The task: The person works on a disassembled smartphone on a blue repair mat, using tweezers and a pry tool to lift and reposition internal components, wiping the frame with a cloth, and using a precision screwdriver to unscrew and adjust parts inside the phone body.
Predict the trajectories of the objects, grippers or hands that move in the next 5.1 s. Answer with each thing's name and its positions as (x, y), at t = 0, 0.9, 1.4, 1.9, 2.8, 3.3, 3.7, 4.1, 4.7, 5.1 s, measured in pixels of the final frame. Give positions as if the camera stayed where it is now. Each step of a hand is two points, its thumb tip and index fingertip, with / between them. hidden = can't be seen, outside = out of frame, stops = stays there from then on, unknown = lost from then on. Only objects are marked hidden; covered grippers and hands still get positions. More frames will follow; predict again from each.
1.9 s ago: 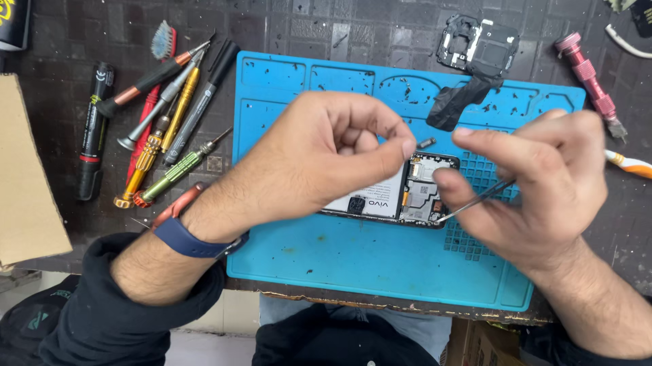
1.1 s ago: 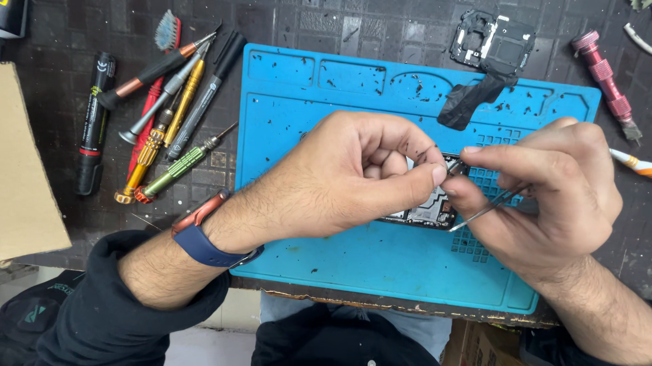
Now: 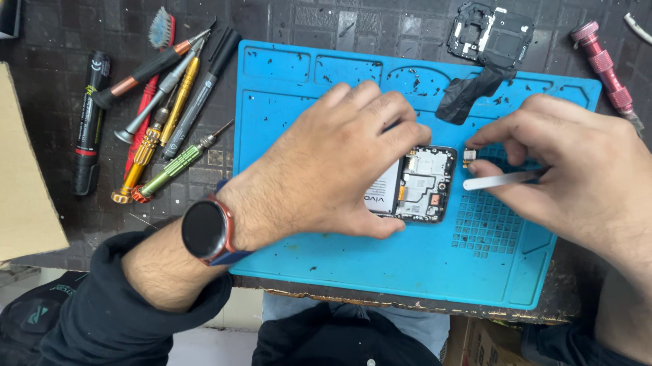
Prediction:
metal tweezers: (520, 177) (546, 139) (543, 160) (531, 161) (550, 174) (555, 174) (556, 169) (553, 163) (546, 171) (548, 158)
left hand: (392, 223)/(416, 140) (392, 214)/(407, 130) (389, 216)/(407, 131) (395, 217)/(414, 129) (412, 213)/(403, 122) (411, 215)/(406, 120) (412, 213)/(410, 120) (408, 213)/(406, 119) stops
right hand: (475, 174)/(477, 140) (505, 148)/(499, 136) (460, 187)/(475, 165) (466, 197)/(480, 174) (488, 168)/(504, 181) (488, 169)/(507, 181) (483, 168)/(501, 183) (478, 170)/(493, 184) (482, 171)/(502, 182) (476, 172)/(493, 181)

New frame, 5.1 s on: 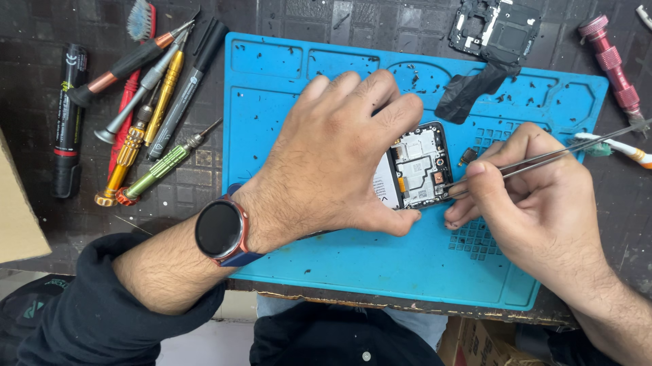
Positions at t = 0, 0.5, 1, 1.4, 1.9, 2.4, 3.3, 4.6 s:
opened smartphone: (387, 178) (379, 172) (378, 172) (378, 172) (377, 172) (377, 171) (381, 181) (362, 174)
metal tweezers: (548, 156) (546, 149) (540, 161) (542, 165) (538, 169) (537, 163) (560, 195) outside
left hand: (404, 214)/(409, 117) (395, 208)/(404, 114) (390, 206)/(401, 113) (390, 206)/(404, 111) (392, 207)/(405, 111) (391, 206)/(404, 111) (434, 195)/(433, 178) (411, 148)/(382, 114)
right hand: (474, 169)/(492, 179) (483, 169)/(494, 160) (473, 185)/(482, 168) (472, 186)/(482, 173) (471, 187)/(486, 177) (484, 176)/(501, 167) (506, 199)/(527, 180) (646, 63)/outside

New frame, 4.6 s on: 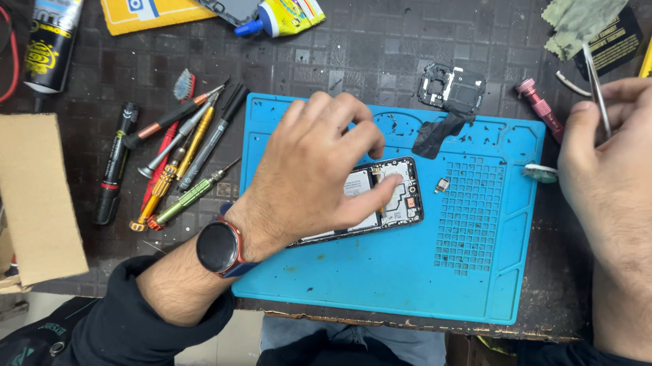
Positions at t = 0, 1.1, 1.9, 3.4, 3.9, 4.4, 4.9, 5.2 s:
small metal phone component: (442, 185) (439, 184) (446, 185) (476, 146) stops
metal tweezers: (597, 89) (557, 98) stops
yellow glue tube: (290, 14) (290, 14) (290, 14) (286, 39) (281, 40) (468, 187) (474, 205) (475, 204)
blue glue tube cap: (249, 28) (249, 28) (249, 28) (266, 46) (249, 41) (426, 195) (426, 209) (426, 207)
left hand: (395, 180)/(370, 153) (386, 247)/(432, 172) (400, 226)/(411, 162) (278, 43)/(257, 48) (270, 38)/(251, 51) (415, 215)/(418, 198) (410, 228)/(415, 210) (413, 220)/(413, 207)
right hand: (587, 111)/(601, 105) (514, 162)/(520, 141) (455, 200)/(460, 181) (504, 145)/(518, 148) (510, 149)/(522, 149) (474, 223)/(482, 167) (467, 211)/(489, 195) (472, 206)/(491, 192)

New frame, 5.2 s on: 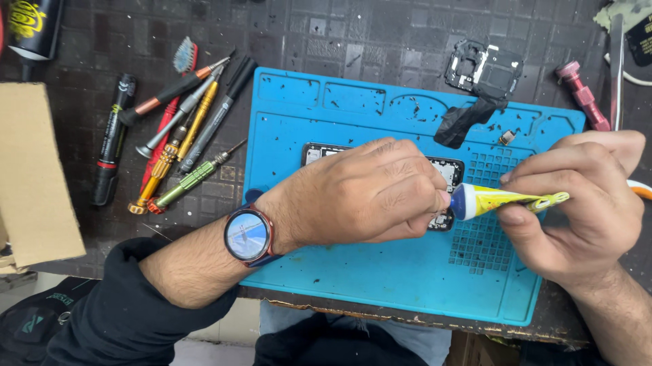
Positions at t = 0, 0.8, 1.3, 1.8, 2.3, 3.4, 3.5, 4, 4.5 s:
yellow glue tube: (501, 201) (583, 184) (559, 197) (536, 210) (515, 222) (489, 228) (489, 228) (481, 235) (489, 232)
blue glue tube cap: (446, 201) (416, 187) (411, 171) (423, 172) (425, 168) stops
left hand: (428, 213)/(430, 200) (421, 189)/(413, 180) (424, 178)/(412, 163) (436, 182)/(437, 159) (431, 179)/(427, 158) (434, 178)/(434, 157) (441, 180)/(432, 158) (433, 177)/(433, 156) (433, 175)/(434, 154)
right hand: (491, 200)/(512, 185) (576, 186)/(575, 184) (594, 140)/(597, 144) (594, 141)/(604, 138) (512, 226)/(531, 205) (484, 234)/(496, 210) (483, 233)/(494, 211) (478, 243)/(488, 221) (483, 236)/(498, 217)

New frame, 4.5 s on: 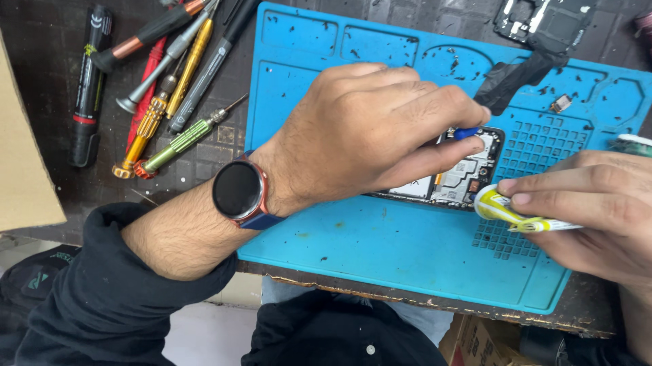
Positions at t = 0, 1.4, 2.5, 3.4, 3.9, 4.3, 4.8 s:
yellow glue tube: (514, 212) (527, 216) (517, 211) (522, 218) (508, 215) (516, 220) (504, 219)
right hand: (504, 216)/(526, 196) (516, 215)/(527, 197) (512, 216)/(524, 190) (512, 218)/(526, 200) (501, 218)/(517, 197) (504, 222)/(520, 206) (500, 222)/(510, 203)

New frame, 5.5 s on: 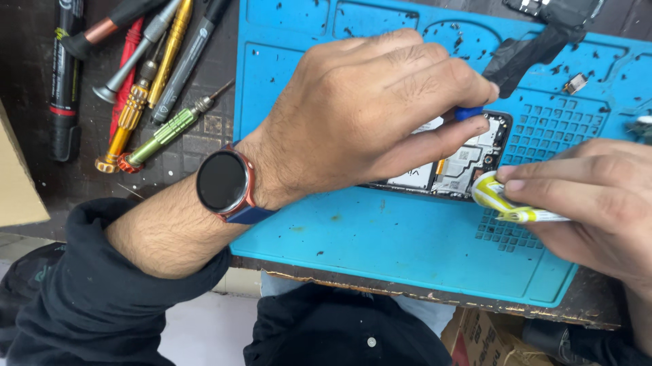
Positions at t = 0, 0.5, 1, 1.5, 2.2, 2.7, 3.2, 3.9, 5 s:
yellow glue tube: (509, 203) (515, 199) (528, 208) (519, 205) (515, 199) (525, 201) (521, 200) (533, 200) (593, 135)
left hand: (463, 124)/(464, 104) (462, 121)/(470, 98) (463, 118)/(468, 100) (455, 115)/(465, 100) (447, 117)/(464, 98) (452, 116)/(459, 98) (444, 114)/(463, 98) (443, 114)/(461, 98) (465, 139)/(477, 110)
right hand: (499, 205)/(513, 185) (503, 205)/(524, 182) (519, 208)/(533, 192) (514, 207)/(525, 190) (510, 201)/(523, 184) (514, 200)/(531, 183) (512, 203)/(527, 186) (537, 199)/(552, 184) (600, 140)/(583, 111)

